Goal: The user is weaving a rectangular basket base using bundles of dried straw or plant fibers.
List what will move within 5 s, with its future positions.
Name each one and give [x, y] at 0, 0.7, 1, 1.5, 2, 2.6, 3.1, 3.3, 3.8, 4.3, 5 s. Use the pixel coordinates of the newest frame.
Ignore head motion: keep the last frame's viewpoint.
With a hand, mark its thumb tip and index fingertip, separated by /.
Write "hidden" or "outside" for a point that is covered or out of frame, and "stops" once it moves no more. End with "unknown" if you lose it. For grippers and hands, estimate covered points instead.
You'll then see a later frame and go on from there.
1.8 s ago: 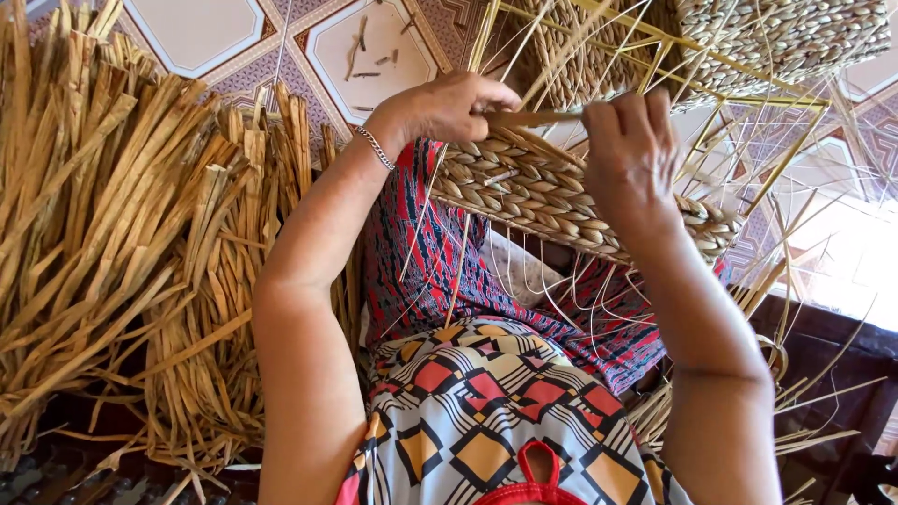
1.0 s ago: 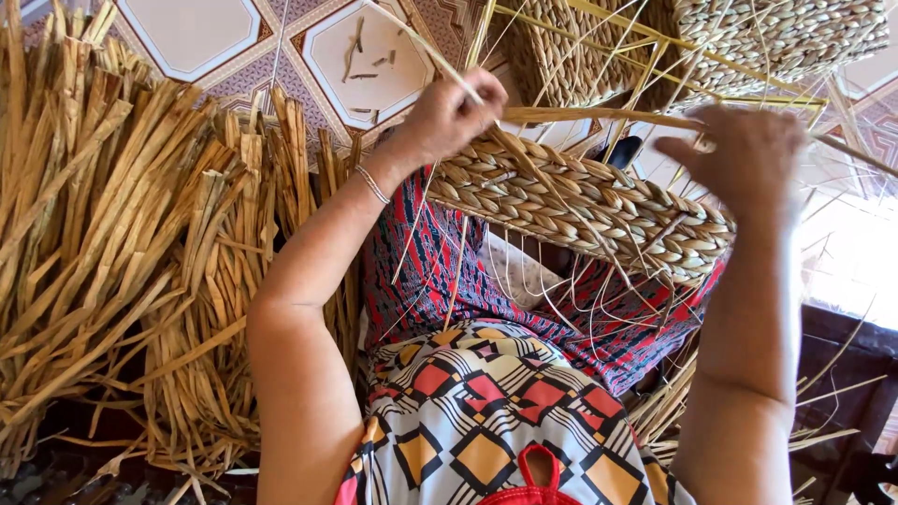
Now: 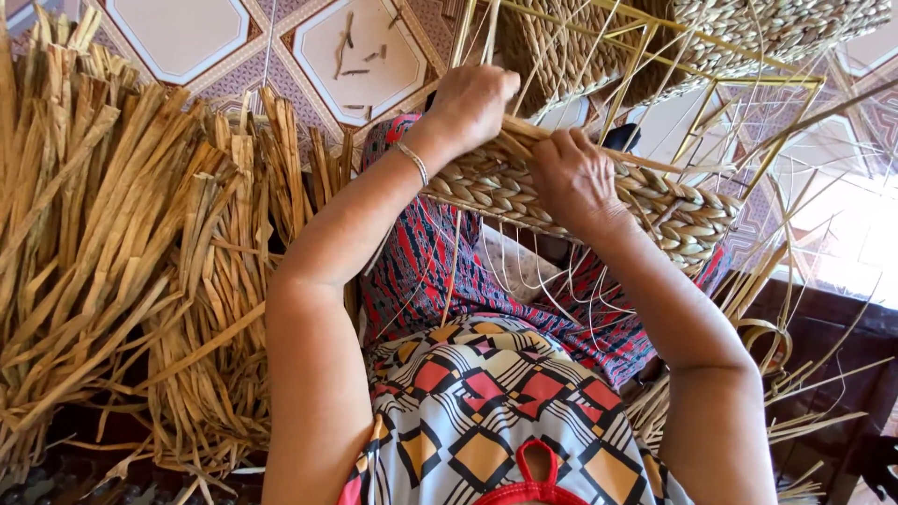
dried straw weaving strand: [596, 151] [565, 123] [579, 139] [583, 159] [607, 168] [571, 108] [614, 128] [604, 119] [591, 166] [689, 191] [596, 149]
left hand: [504, 89]/[506, 90] [528, 134]/[506, 131] [514, 119]/[509, 115] [514, 102]/[519, 78] [530, 110]/[527, 118] [532, 160]/[533, 140] [515, 85]/[525, 100] [529, 126]/[523, 118] [530, 112]/[529, 99] [532, 102]/[542, 56] [539, 134]/[554, 128]
right hand: [534, 160]/[548, 154] [569, 116]/[572, 126] [538, 124]/[559, 121] [596, 163]/[612, 170] [629, 190]/[646, 174] [583, 99]/[603, 97] [647, 159]/[682, 164] [613, 169]/[647, 132] [558, 149]/[587, 161] [771, 240]/[792, 239] [615, 155]/[615, 155]

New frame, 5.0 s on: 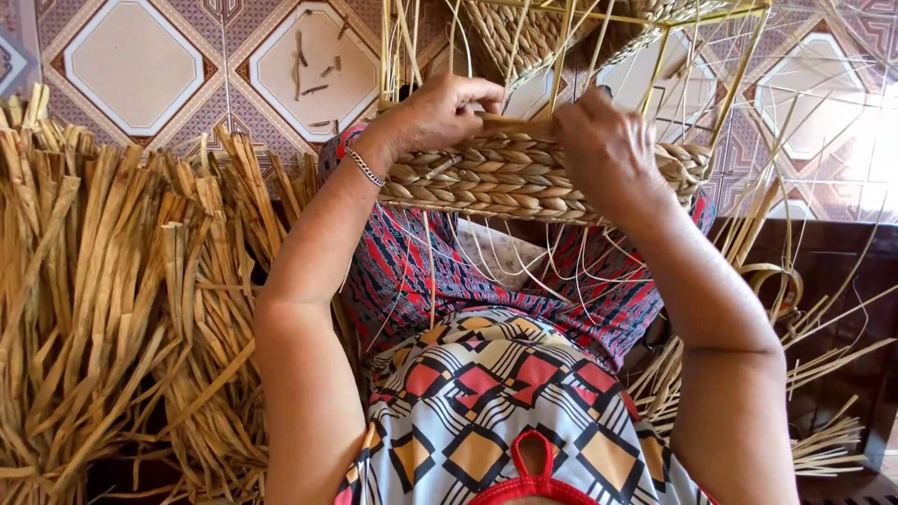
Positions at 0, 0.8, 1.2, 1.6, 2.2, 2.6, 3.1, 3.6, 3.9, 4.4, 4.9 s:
partly woven rectangular basket on wire frame: [540, 154] [538, 154] [539, 152] [534, 159] [531, 155] [532, 155] [532, 156] [528, 145] [517, 149] [469, 147] [465, 152]
dried straw weaving strand: [540, 126] [555, 164] [557, 176] [562, 111] [546, 93] [530, 88] [570, 123] [533, 122] [541, 118] [513, 121] [511, 134]
left hand: [481, 121]/[497, 112] [496, 123]/[491, 116] [496, 97]/[500, 58] [504, 119]/[521, 115] [528, 143]/[511, 132] [530, 142]/[509, 136] [504, 69]/[511, 98] [507, 98]/[507, 92] [545, 84]/[526, 63] [303, 99]/[304, 82] [274, 187]/[276, 185]
right hand: [558, 129]/[559, 128] [513, 116]/[536, 107] [533, 138]/[550, 128] [592, 110]/[598, 112] [563, 70]/[594, 70] [547, 62]/[571, 56] [612, 138]/[620, 132] [531, 112]/[558, 113] [551, 118]/[582, 133] [552, 131]/[568, 133] [533, 129]/[532, 126]

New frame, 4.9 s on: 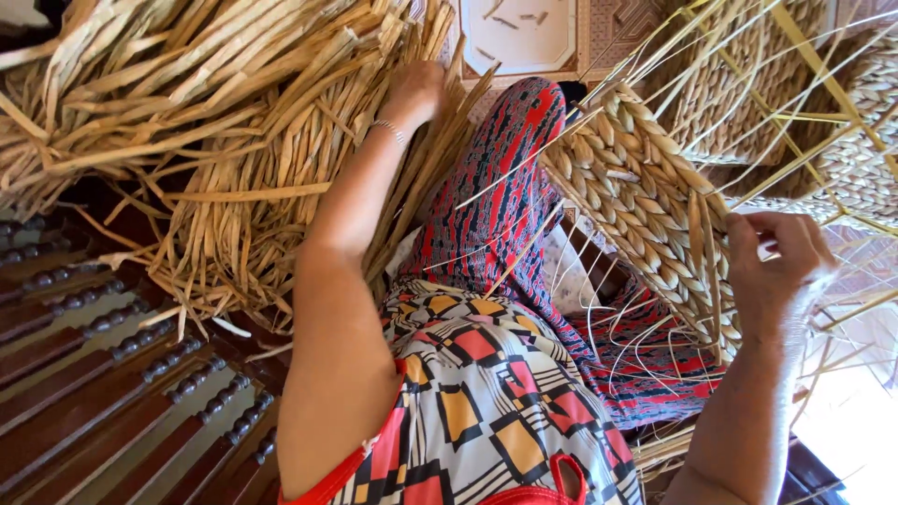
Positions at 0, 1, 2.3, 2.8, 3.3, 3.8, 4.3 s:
partly woven rectangular basket on wire frame: [659, 203] [716, 248] [726, 237] [731, 235] [711, 232] [720, 241] [697, 235]
long dried straw strand: [421, 161] hidden [855, 296] [848, 278] [744, 278] [774, 289] [729, 287]
left hand: [439, 93]/[441, 92] [730, 195]/[731, 182] [721, 201]/[717, 206] [751, 185]/[758, 169] [710, 201]/[713, 206] [748, 204]/[735, 190] [740, 202]/[734, 186]
right hand: [744, 233]/[745, 230] outside [780, 259]/[783, 270] outside [772, 191]/[764, 177] [822, 239]/[785, 235] [788, 241]/[765, 237]

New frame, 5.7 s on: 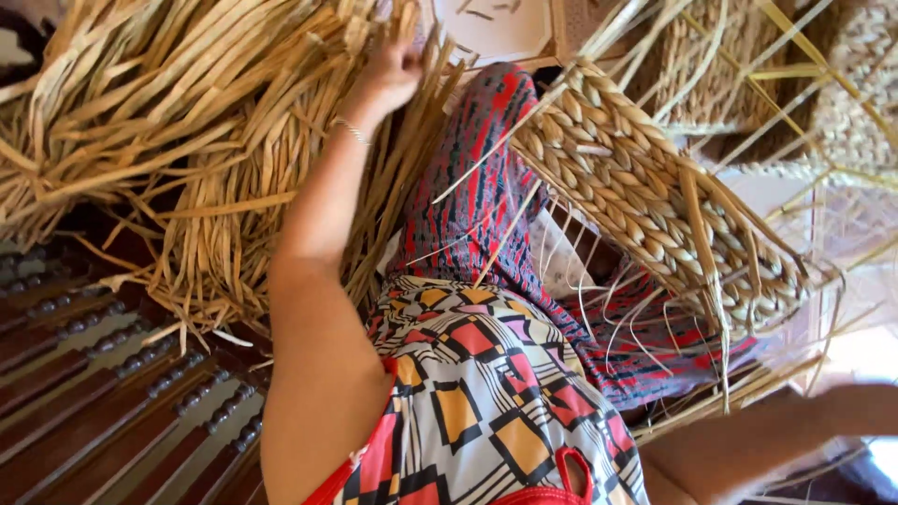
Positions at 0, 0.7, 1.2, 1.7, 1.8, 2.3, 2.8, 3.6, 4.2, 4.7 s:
long dried straw strand: [709, 267] [709, 267] [709, 267] [726, 301] [720, 302] [716, 267] [705, 251] [791, 279] [752, 318] [715, 301]
dried straw strand with dark tip: [386, 147] [547, 205] [729, 303] [763, 299] [771, 298] [819, 293] [801, 305] [875, 261] [756, 225] [727, 259]
thin bent straw strand: [376, 175] [475, 222] [541, 318] [619, 366] stops
left hand: [415, 72]/[412, 67] [592, 196]/[599, 166] [655, 191]/[646, 183] [666, 189]/[676, 188] [658, 178]/[667, 183] [661, 198]/[684, 187] [662, 167]/[683, 173] [684, 194]/[704, 185] [717, 188]/[717, 182] [704, 167]/[702, 164]

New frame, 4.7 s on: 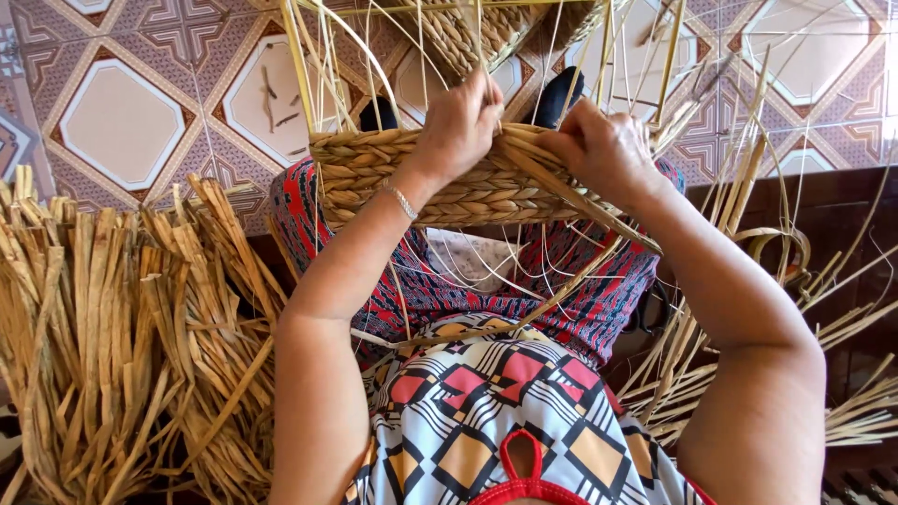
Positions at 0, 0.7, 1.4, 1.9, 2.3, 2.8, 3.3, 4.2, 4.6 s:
dried straw strand with dark tip: [575, 151] [600, 162] [565, 117] [642, 103] [639, 157] [657, 142] [654, 103] [646, 136] [656, 127]
left hand: [498, 98]/[492, 98] [530, 104]/[532, 108] [558, 148]/[532, 128] [514, 131]/[508, 130] [526, 99]/[517, 93] [526, 99]/[538, 94] [542, 154]/[550, 129] [543, 107]/[534, 101] [536, 88]/[550, 44]
right hand: [548, 138]/[553, 125] [561, 167]/[570, 145] [574, 104]/[584, 113] [541, 122]/[578, 112] [555, 136]/[581, 147] [579, 173]/[589, 162] [595, 87]/[606, 93] [552, 120]/[591, 126] [582, 157]/[590, 138]

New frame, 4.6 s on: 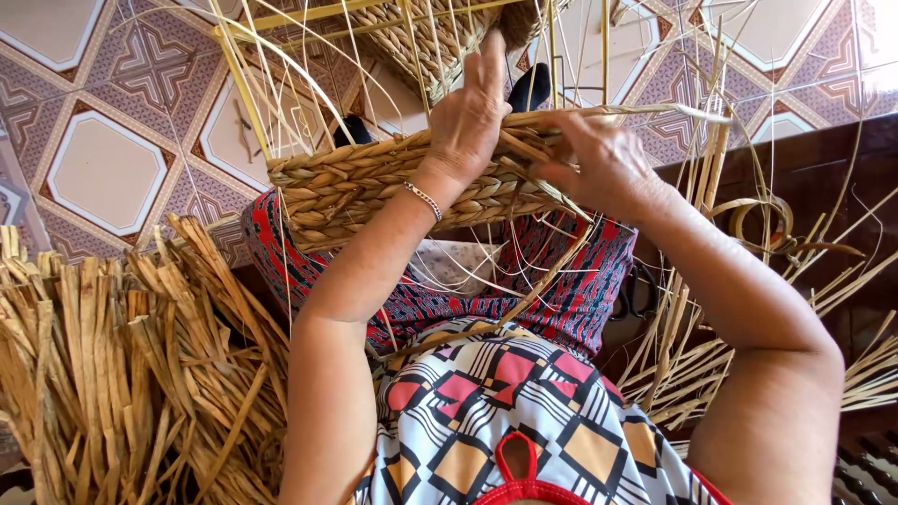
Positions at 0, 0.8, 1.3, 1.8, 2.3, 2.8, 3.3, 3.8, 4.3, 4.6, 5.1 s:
partly woven rectangular basket on wire frame: [435, 161] [432, 161] [433, 155] [428, 156] [425, 156] [425, 156] [421, 154] [422, 153] [420, 157] stops
dried straw strand with dark tip: [617, 112] [547, 109] [635, 82] [621, 137] [626, 114] [630, 96] [560, 89] [639, 78] [610, 129] [656, 110] [652, 113]
left hand: [495, 90]/[500, 46] [548, 147]/[517, 133] [511, 124]/[510, 123] [516, 98]/[505, 83] [505, 90]/[488, 29] [521, 100]/[537, 91] [553, 138]/[530, 124] [533, 111]/[527, 107] [523, 85]/[516, 41] [506, 75]/[502, 29] [528, 93]/[541, 90]
right hand: [544, 152]/[550, 133] [560, 94]/[575, 101] [527, 111]/[553, 93] [554, 119]/[585, 126] [557, 169]/[551, 145] [589, 100]/[602, 102] [582, 87]/[594, 83] [542, 102]/[567, 81] [574, 118]/[590, 107] [577, 158]/[588, 135] [591, 134]/[598, 127]

